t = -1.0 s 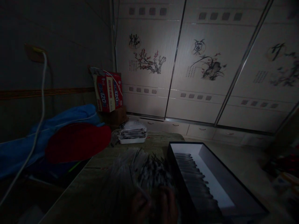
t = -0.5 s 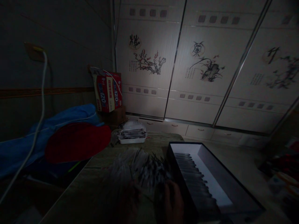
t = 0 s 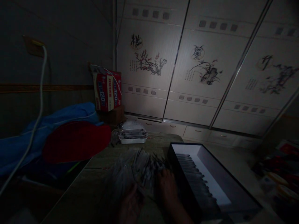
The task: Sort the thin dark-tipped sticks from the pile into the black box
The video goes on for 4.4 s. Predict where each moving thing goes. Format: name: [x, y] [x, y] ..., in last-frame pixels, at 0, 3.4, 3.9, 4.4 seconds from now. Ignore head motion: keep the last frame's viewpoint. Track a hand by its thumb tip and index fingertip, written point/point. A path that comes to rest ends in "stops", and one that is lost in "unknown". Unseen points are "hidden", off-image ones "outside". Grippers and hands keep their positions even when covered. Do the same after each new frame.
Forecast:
right hand: [163, 182]/[157, 175] [152, 195]/[148, 197] [152, 196]/[148, 195] [149, 197]/[149, 187]

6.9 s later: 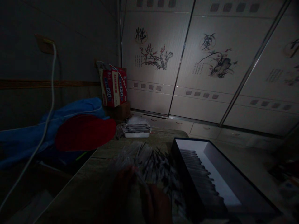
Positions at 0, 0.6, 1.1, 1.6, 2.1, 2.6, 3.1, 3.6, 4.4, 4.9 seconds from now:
thin dark-tipped stick: [143, 183] [142, 182] [169, 161] [199, 151] [189, 152] hidden hidden hidden hidden hidden
clear plastic sleeve: [141, 180] [141, 179] [168, 157] [197, 150] [188, 152] hidden hidden hidden hidden hidden
right hand: [148, 190]/[144, 193] [149, 187]/[145, 200] [174, 173]/[168, 174] [207, 153]/[206, 155] [193, 161]/[193, 156] [177, 161]/[174, 161] [149, 197]/[145, 191] [140, 214]/[138, 205] [162, 195]/[155, 192] [155, 190]/[153, 190]

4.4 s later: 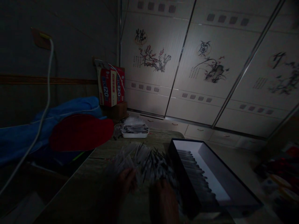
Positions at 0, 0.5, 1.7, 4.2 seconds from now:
left hand: [139, 169]/[136, 177] [134, 168]/[133, 170] stops
right hand: [160, 194]/[154, 191] [154, 189]/[152, 189] [162, 178]/[159, 178] unknown

